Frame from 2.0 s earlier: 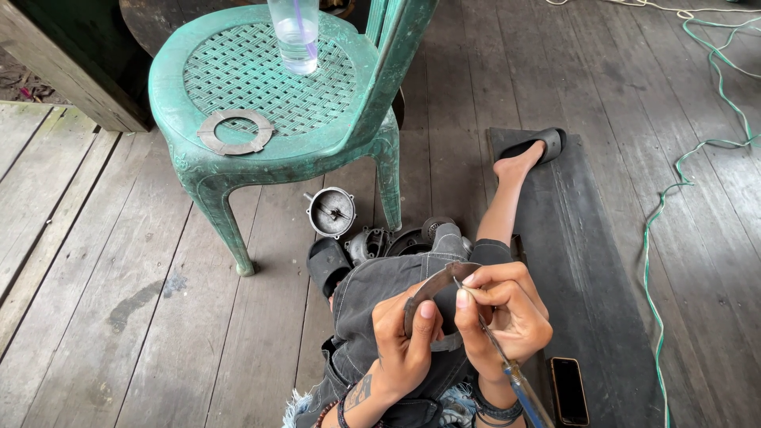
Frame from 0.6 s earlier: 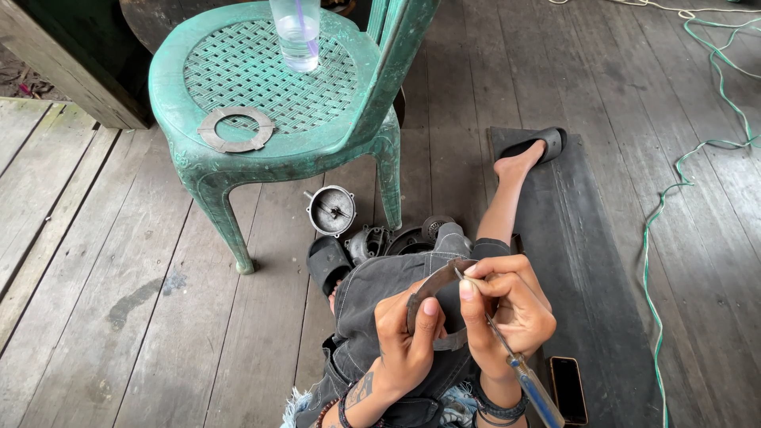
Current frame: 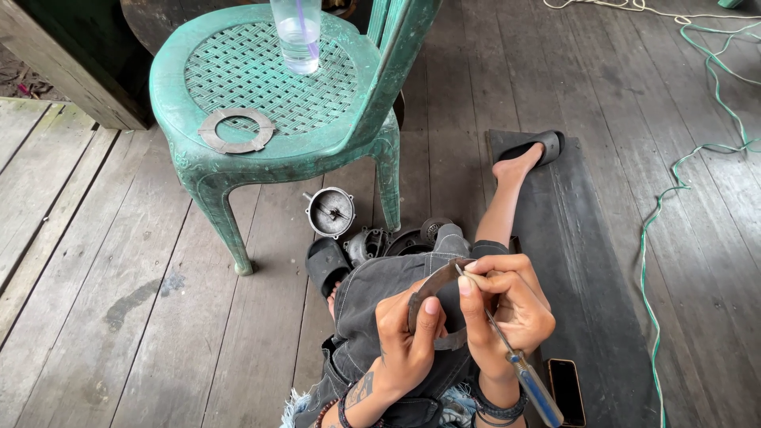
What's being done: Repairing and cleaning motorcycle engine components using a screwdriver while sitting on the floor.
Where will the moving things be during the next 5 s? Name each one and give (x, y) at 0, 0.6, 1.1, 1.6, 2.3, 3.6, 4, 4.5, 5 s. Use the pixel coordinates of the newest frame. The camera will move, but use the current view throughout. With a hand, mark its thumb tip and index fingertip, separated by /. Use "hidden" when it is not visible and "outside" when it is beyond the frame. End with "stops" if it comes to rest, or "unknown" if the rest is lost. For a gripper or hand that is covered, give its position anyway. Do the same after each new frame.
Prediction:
blue-handled screwdriver: (510, 351) (506, 356) (508, 357) (531, 365) (542, 334) (526, 352) (525, 346) stops
left hand: (436, 299)/(444, 318) (436, 298)/(446, 314) (438, 301)/(444, 322) (416, 292)/(435, 280) (430, 296)/(449, 278) (441, 304)/(452, 271) stops
right hand: (462, 282)/(467, 290) (461, 290)/(468, 298) (463, 289)/(469, 298) (486, 312)/(486, 312) (474, 290)/(469, 276) (480, 296)/(498, 286) (481, 297)/(493, 293) (479, 296)/(487, 295) (475, 290)/(483, 293)

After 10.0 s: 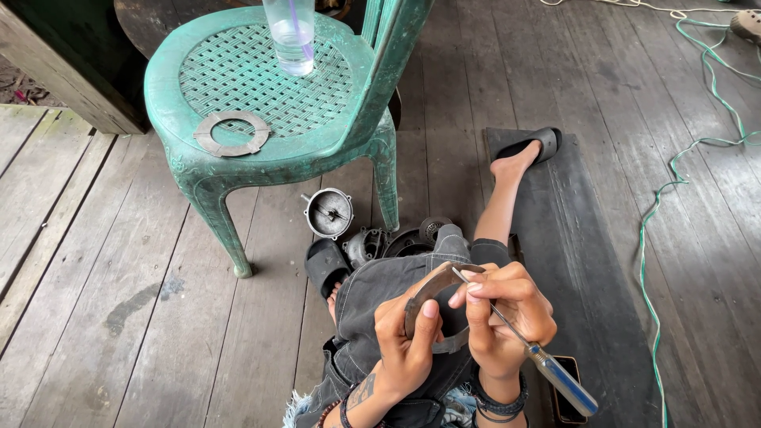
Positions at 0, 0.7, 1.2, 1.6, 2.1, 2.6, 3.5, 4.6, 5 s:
blue-handled screwdriver: (524, 341) (520, 341) (528, 347) (528, 348) (515, 357) (513, 345) (520, 351) stops
right hand: (470, 287)/(475, 291) (466, 286)/(472, 292) (466, 293)/(471, 296) (465, 297)/(471, 302) (466, 301)/(482, 292) (461, 298)/(473, 296) (466, 293)/(482, 315) stops

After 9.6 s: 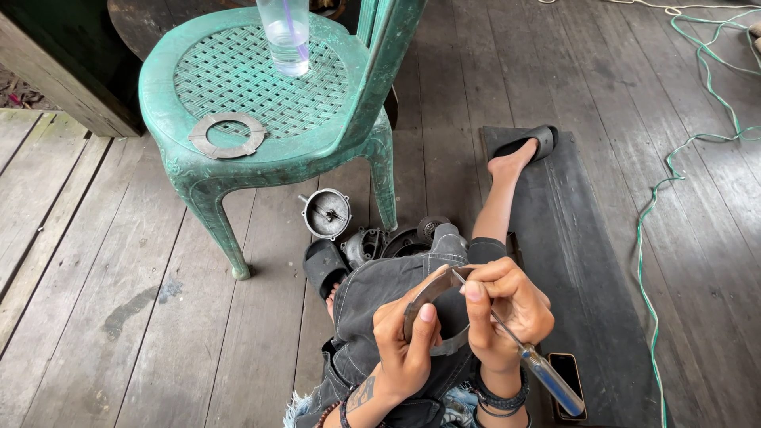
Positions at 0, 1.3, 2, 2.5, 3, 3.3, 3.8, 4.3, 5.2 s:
blue-handled screwdriver: (518, 342) (519, 344) (517, 348) (519, 354) (525, 352) (538, 354) (526, 344) (540, 354) (550, 334)
left hand: (431, 308)/(444, 274) (430, 308)/(443, 275) (432, 307)/(444, 274) (432, 307)/(445, 274) (428, 303)/(441, 270) (426, 303)/(441, 269) (414, 313)/(450, 272) (416, 307)/(446, 285) (413, 312)/(443, 282)
right hand: (469, 284)/(479, 300) (468, 285)/(484, 307) (465, 288)/(481, 309) (467, 291)/(481, 311) (472, 307)/(485, 318) (496, 307)/(500, 308) (473, 301)/(463, 286) (490, 307)/(473, 298) (491, 294)/(472, 289)

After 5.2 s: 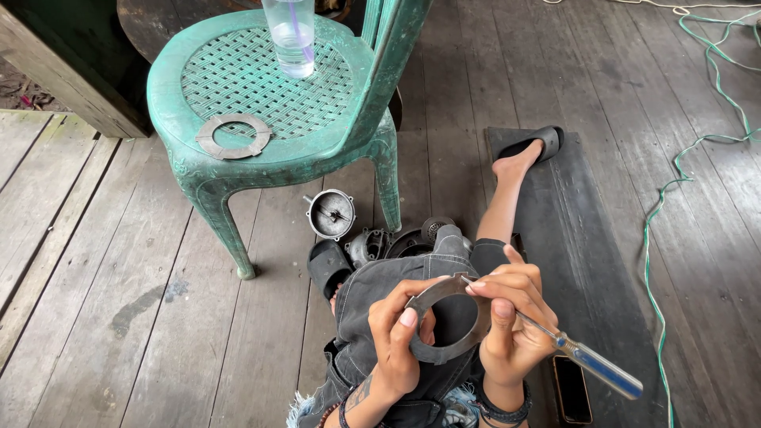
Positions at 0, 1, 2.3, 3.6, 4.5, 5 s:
left hand: (413, 313)/(444, 282) (424, 302)/(444, 282) stops
right hand: (491, 294)/(473, 290) (490, 284)/(474, 283) (485, 280)/(468, 280) stops

